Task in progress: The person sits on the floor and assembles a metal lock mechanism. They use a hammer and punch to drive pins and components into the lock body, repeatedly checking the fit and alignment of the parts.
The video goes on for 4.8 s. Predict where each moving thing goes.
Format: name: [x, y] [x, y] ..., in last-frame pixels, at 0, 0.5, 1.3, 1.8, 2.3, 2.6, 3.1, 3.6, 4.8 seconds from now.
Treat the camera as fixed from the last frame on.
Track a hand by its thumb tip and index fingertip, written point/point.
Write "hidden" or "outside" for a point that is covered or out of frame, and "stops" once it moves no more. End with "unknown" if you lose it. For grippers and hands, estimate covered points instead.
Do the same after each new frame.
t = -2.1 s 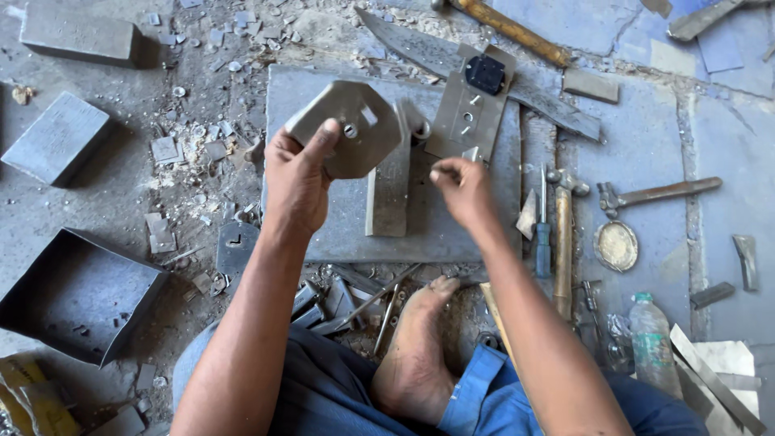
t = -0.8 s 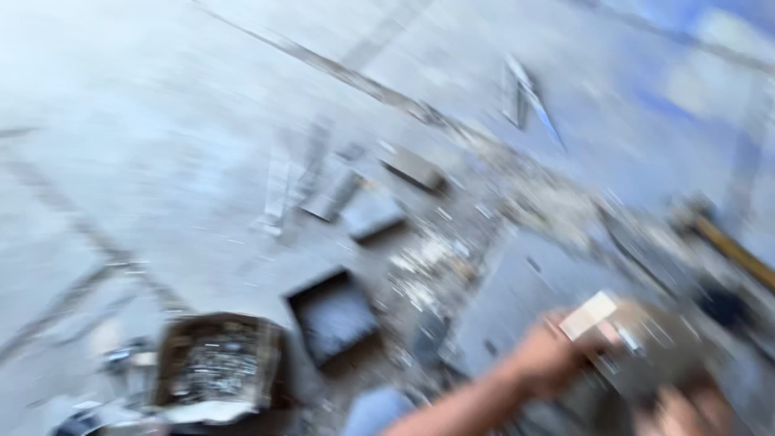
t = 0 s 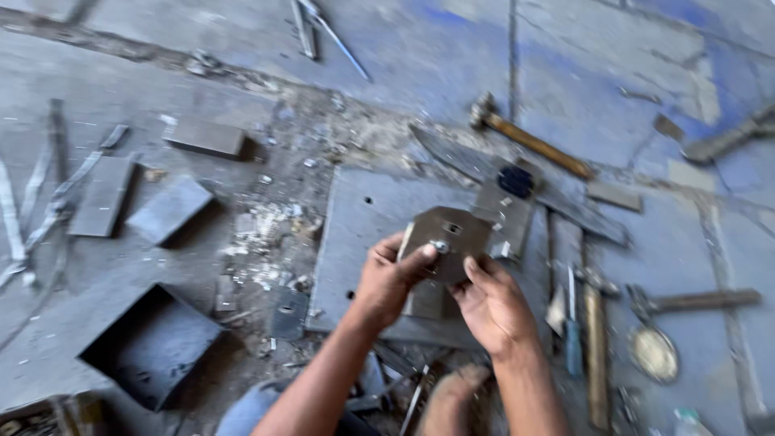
octagonal metal lock plate: [444, 246] [446, 254] [422, 253] [414, 254] stops
ball-peen hammer with light wooden handle: [542, 420] [542, 420] [542, 420] [547, 421] [507, 333] [485, 317] [481, 312] [500, 310] hidden
left hand: [430, 250]/[434, 237] [434, 244]/[441, 246] [418, 244]/[417, 252] [408, 243]/[408, 243] stops
right hand: [474, 264]/[468, 250] [476, 265]/[469, 253] [514, 334]/[524, 311] outside/[533, 417] [491, 365]/[500, 323] [476, 345]/[481, 306] [475, 341]/[478, 303] [482, 341]/[486, 303] unknown

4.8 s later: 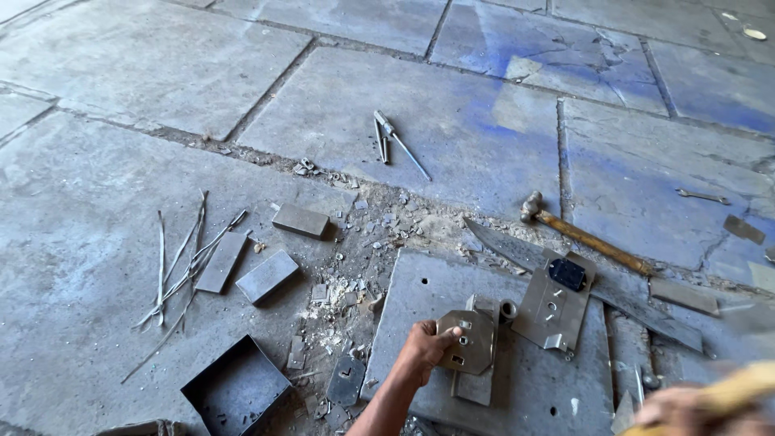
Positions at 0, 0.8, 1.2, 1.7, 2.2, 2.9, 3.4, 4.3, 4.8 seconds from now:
octagonal metal lock plate: [466, 342] [463, 336] [461, 336] [461, 339] [461, 342] [476, 351] [487, 349] [500, 356] [495, 358]
ball-peen hammer with light wooden handle: hidden [512, 372] [508, 365] [500, 379] [509, 375] [560, 397] hidden hidden hidden
left hand: [460, 329]/[458, 333] [456, 327]/[451, 334] [455, 327]/[457, 329] [454, 328]/[454, 333] [458, 330]/[454, 333] [471, 336]/[461, 346] [484, 325]/[473, 336] [487, 340]/[480, 348] [461, 371]/[447, 387]

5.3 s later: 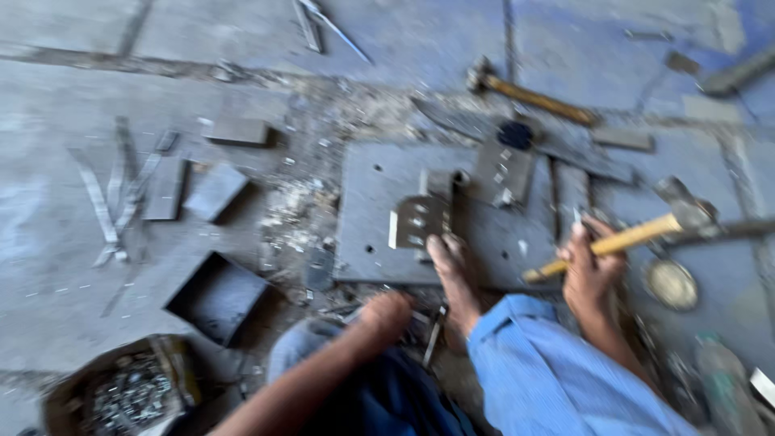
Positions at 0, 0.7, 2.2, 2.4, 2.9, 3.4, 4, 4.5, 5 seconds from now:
octagonal metal lock plate: [419, 223] [419, 223] [419, 223] [419, 223] [419, 223] [419, 223] [409, 207] [427, 186] [420, 190]
ball-peen hammer with light wooden handle: [624, 239] [609, 201] [525, 180] [583, 144] [534, 181] [513, 225] [549, 229] [656, 183] [521, 211]
long steel punch: hidden [405, 147] [423, 162] [431, 169] [427, 169] [392, 150] [385, 285] stops
left hand: [405, 314]/[404, 307] [416, 175]/[417, 170] [421, 189]/[421, 183] [421, 195]/[423, 188] [420, 197]/[419, 193] [409, 183]/[412, 182] [396, 232]/[388, 193] [423, 212]/[418, 159] [412, 219]/[411, 164]
right hand: [576, 231]/[582, 222] [560, 202]/[566, 191] [534, 218]/[537, 170] [581, 195]/[598, 140] [541, 226]/[548, 176] [525, 259]/[526, 219] [552, 268]/[562, 228] [644, 209]/[664, 157] [547, 249]/[538, 211]

